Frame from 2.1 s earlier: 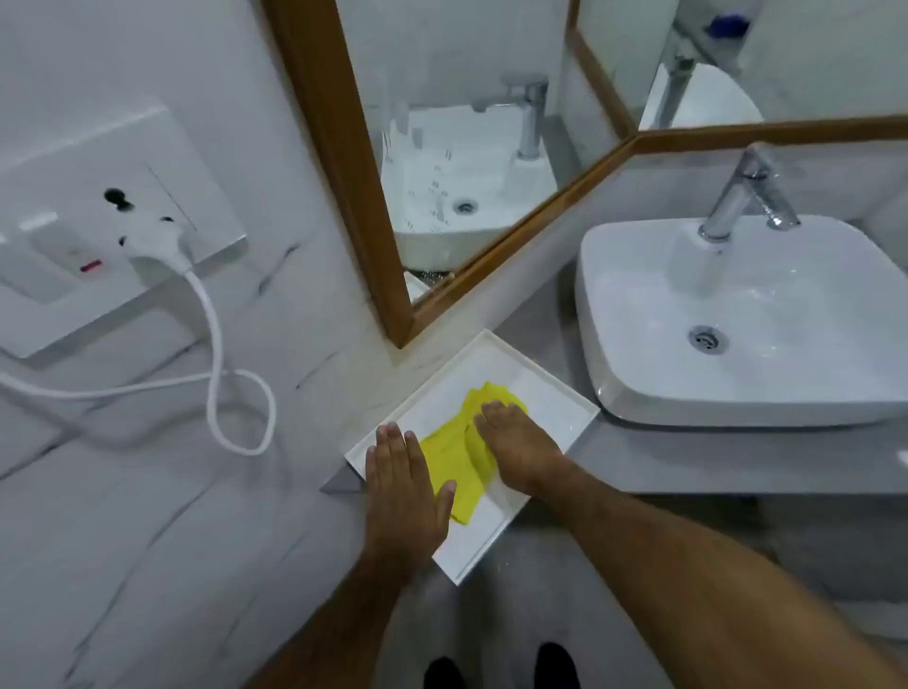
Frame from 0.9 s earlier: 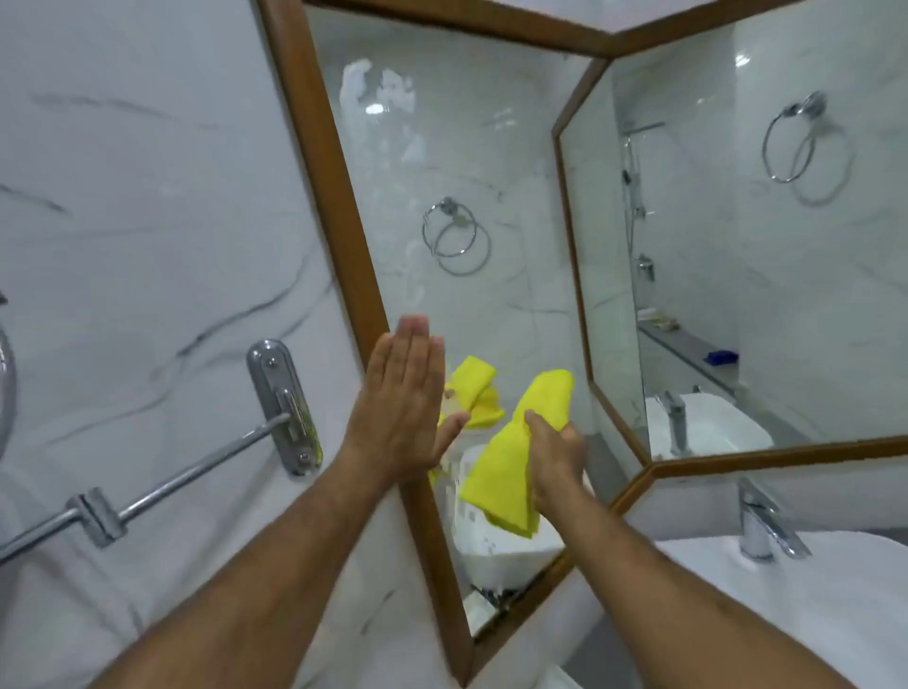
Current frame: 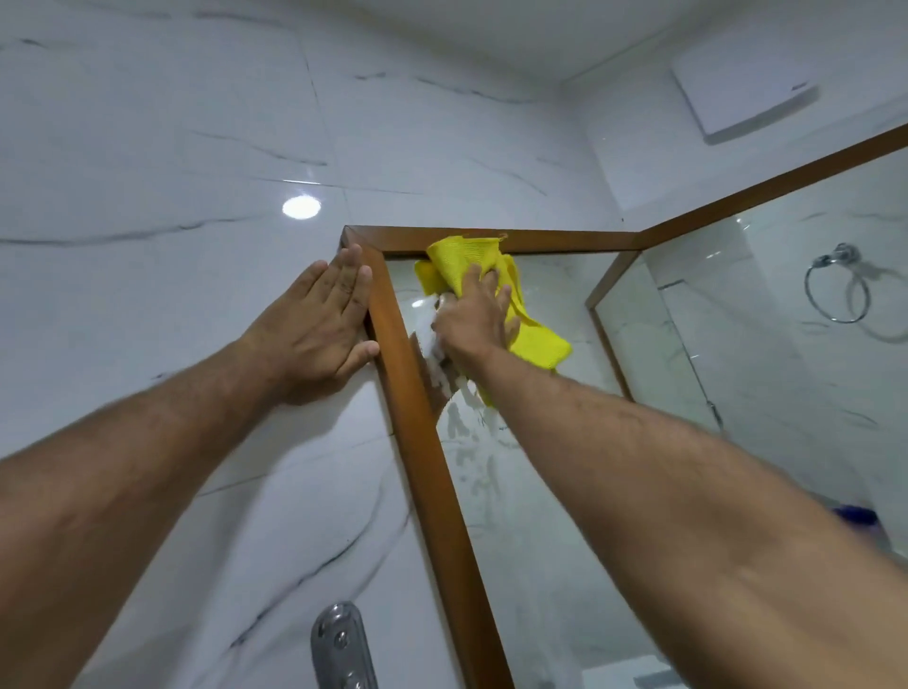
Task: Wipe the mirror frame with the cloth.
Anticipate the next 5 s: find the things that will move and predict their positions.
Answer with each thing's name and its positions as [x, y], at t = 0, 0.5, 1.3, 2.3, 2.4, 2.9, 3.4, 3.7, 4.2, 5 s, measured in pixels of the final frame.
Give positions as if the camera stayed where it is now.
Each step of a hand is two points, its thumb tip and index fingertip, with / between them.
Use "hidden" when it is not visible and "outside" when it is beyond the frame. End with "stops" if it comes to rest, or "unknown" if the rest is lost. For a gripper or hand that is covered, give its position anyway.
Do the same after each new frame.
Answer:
yellow cloth: [490, 296] [483, 303] [470, 310] [475, 343] [485, 369] [500, 412] [515, 461] [513, 448] [544, 541] [548, 547]
left hand: [380, 334]/[362, 258] [376, 334]/[348, 255] [389, 349]/[364, 265] [395, 366]/[372, 277] [403, 390]/[378, 290] [420, 439]/[390, 326] [425, 447]/[398, 336] [427, 481]/[402, 353] [458, 537]/[417, 402] [463, 574]/[419, 423]
right hand: [452, 292]/[478, 264] [438, 297]/[453, 261] [416, 321]/[420, 275] [425, 370]/[415, 314] [436, 400]/[426, 342] [446, 441]/[441, 380] [461, 491]/[453, 430] [460, 483]/[445, 418] [490, 586]/[477, 513] [496, 599]/[476, 525]

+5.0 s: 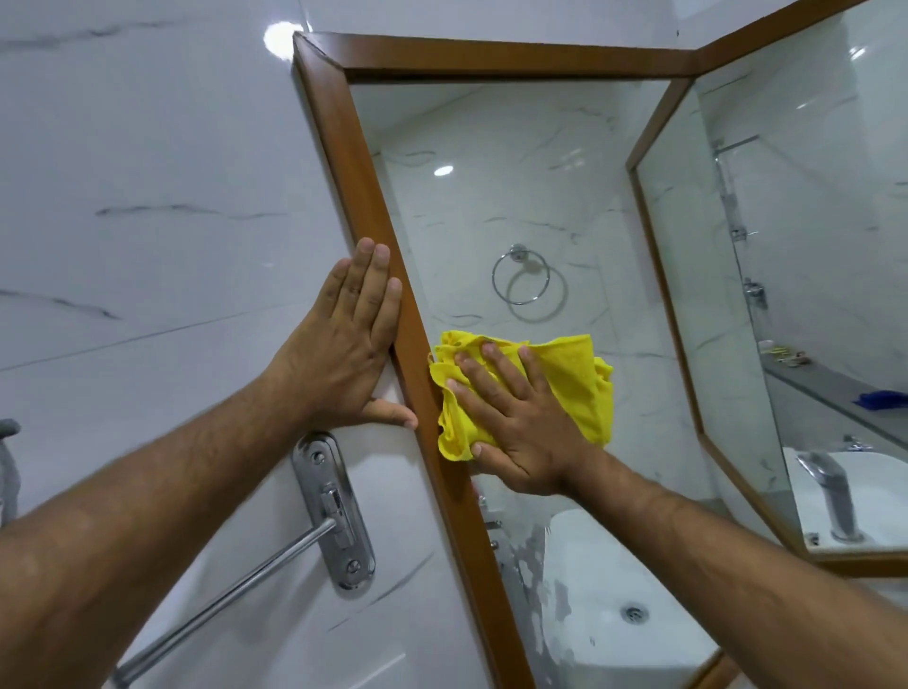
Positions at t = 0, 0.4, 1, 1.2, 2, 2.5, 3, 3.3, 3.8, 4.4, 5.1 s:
yellow cloth: [522, 395] [526, 411] [543, 463] [551, 498] [566, 563] [567, 574] [572, 591] [578, 629] [587, 656] [594, 685] outside
left hand: [428, 410]/[391, 270] [438, 427]/[395, 285] [473, 515]/[420, 347] [473, 526]/[422, 354] [501, 571]/[439, 420] [522, 619]/[459, 476] [508, 611]/[462, 496] [501, 583]/[463, 508] [521, 678]/[494, 599] outside/[499, 645] outside
right hand: [468, 436]/[453, 373] [470, 449]/[459, 387] [488, 497]/[480, 435] [494, 531]/[487, 469] [514, 591]/[513, 527] [517, 601]/[513, 537] [523, 623]/[514, 562] [532, 657]/[530, 592] [543, 687]/[539, 621] outside/[540, 660] outside

